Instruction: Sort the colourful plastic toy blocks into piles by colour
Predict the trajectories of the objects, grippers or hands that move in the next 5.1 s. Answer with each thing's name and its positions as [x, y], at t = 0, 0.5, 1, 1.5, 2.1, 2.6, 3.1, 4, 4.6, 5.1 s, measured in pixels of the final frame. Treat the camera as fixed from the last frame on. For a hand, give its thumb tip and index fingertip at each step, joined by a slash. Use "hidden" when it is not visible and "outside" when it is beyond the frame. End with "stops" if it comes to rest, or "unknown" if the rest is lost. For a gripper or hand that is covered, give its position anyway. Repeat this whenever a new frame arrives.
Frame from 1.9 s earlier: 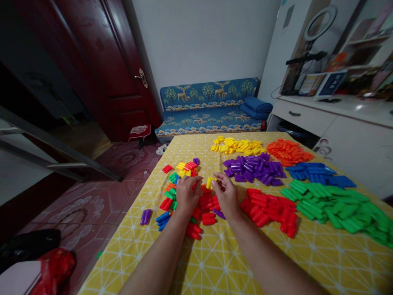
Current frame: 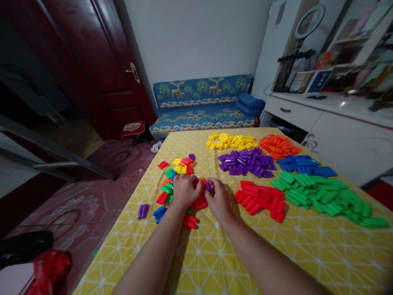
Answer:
bunch of red toy blocks: hidden hidden [201, 198] [207, 190] [207, 193] [259, 175] [244, 186] [230, 194] hidden hidden
left hand: [201, 181]/[198, 185] [194, 173]/[192, 179] [194, 173]/[195, 175] [193, 172]/[194, 174] [195, 174]/[199, 176] [195, 174]/[198, 176] [195, 174]/[198, 175] [199, 184]/[204, 177] [196, 183]/[200, 176] [196, 181]/[198, 172]
right hand: [209, 190]/[206, 179] [204, 195]/[198, 186] [201, 199]/[198, 190] [205, 192]/[203, 183] [207, 193]/[204, 182] [252, 176]/[249, 170] [236, 185]/[232, 181] [223, 191]/[221, 189] [211, 193]/[205, 187] [230, 163]/[229, 155]

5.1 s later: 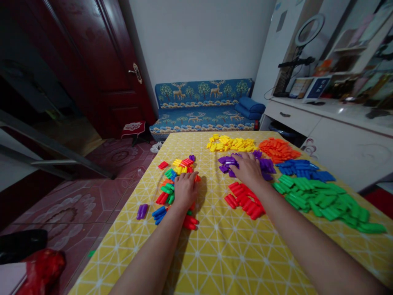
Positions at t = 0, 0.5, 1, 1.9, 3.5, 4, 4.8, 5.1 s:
orange toy block: [198, 179] [201, 187] [236, 170] [285, 147] hidden hidden hidden hidden
red toy block: hidden [187, 162] [187, 162] [187, 162] [193, 157] [229, 185] hidden hidden
left hand: [196, 182]/[199, 174] [200, 178]/[203, 172] [194, 175]/[197, 170] [193, 176]/[197, 171] [194, 160]/[194, 159] [234, 187]/[229, 188] [187, 174]/[184, 170] [187, 174]/[187, 168]
right hand: [230, 165]/[230, 157] [207, 187]/[203, 183] [203, 202]/[198, 197] [283, 148]/[283, 148] [201, 194]/[193, 196] [195, 202]/[190, 200] [198, 198]/[192, 200] [199, 198]/[192, 200]

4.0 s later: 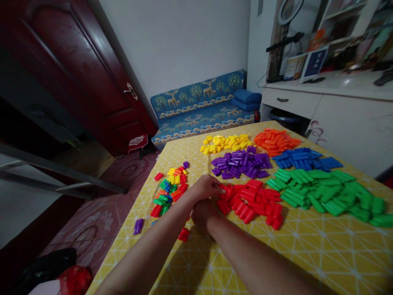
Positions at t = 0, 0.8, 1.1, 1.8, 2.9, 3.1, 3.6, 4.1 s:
yellow toy block: [173, 173] [171, 172] [172, 171] [199, 150] hidden hidden hidden hidden
red toy block: [158, 176] [158, 176] [158, 176] [158, 176] hidden hidden [170, 175] [164, 184]
left hand: [225, 190]/[221, 192] [180, 183]/[178, 179] [180, 183]/[181, 176] [200, 154]/[199, 148] unknown
right hand: [190, 210]/[185, 209] [190, 207]/[184, 210] [190, 207]/[185, 210] [189, 207]/[183, 210] [189, 205]/[184, 208] stops

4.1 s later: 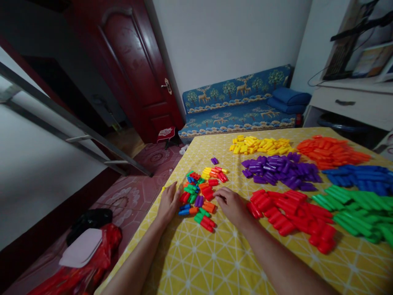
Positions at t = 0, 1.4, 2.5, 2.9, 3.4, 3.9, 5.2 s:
wide purple toy block: [179, 200] [179, 200] [194, 171] [216, 177] [217, 183] [221, 184] [236, 166]
purple toy block: [199, 201] hidden hidden [224, 185] [224, 189] [229, 188] [244, 171]
left hand: [178, 190]/[178, 183] [205, 196]/[208, 195] [196, 175]/[193, 168] [219, 178]/[217, 169] [219, 182]/[221, 172] [224, 183]/[226, 176] [222, 182]/[225, 175]
right hand: [218, 197]/[213, 198] [219, 198]/[212, 197] [211, 207]/[206, 203] [228, 187]/[227, 181] [229, 185]/[228, 180] [235, 180]/[234, 179] [240, 165]/[238, 163]

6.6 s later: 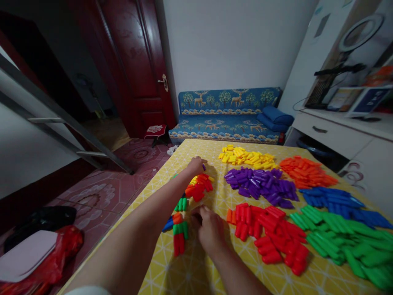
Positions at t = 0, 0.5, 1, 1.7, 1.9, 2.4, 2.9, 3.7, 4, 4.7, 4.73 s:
purple toy block: [204, 166] [225, 168] [250, 169] hidden hidden hidden hidden hidden hidden hidden hidden
bunch of yellow toy blocks: [193, 177] [193, 177] [193, 177] [194, 175] [196, 176] [194, 172] [204, 194] [205, 199] [204, 198] [215, 182] [217, 178]
left hand: [202, 169]/[208, 163] [208, 168]/[208, 164] [251, 170]/[252, 165] [190, 180]/[199, 171] [192, 184]/[202, 173] [194, 180]/[197, 170] [205, 189]/[209, 189] [201, 192]/[207, 179] [200, 191]/[208, 180] [202, 187]/[208, 184] [202, 187]/[208, 185]
right hand: [197, 218]/[192, 216] [196, 215]/[191, 216] [198, 219]/[195, 220] [196, 214]/[192, 215] [198, 215]/[192, 215] [197, 212]/[193, 211] [213, 197]/[214, 188] [207, 200]/[208, 196] [205, 204]/[204, 198] [215, 184]/[217, 182] [215, 180]/[218, 178]

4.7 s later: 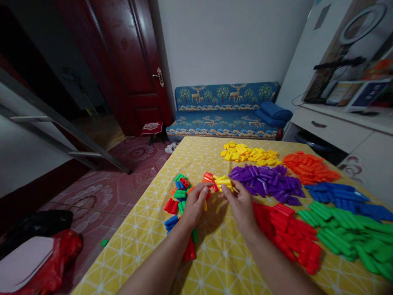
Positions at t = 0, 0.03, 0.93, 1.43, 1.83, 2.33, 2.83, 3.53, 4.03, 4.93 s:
bunch of red toy blocks: [210, 179] [210, 179] [210, 179] [207, 180] [207, 205] [202, 199] [218, 206] [226, 198] [233, 202] [248, 208]
thin yellow toy block: [216, 177] [216, 177] [216, 177] [210, 183] [204, 188] [201, 187] [198, 186] [207, 189] [214, 192] [212, 189]
left hand: [209, 187]/[214, 184] [209, 188]/[215, 185] [212, 190]/[218, 190] [205, 187]/[207, 183] [202, 189]/[205, 182] [200, 186]/[201, 178] [199, 188]/[204, 182] [220, 201]/[221, 190] [222, 205]/[222, 190] [209, 194]/[215, 188]

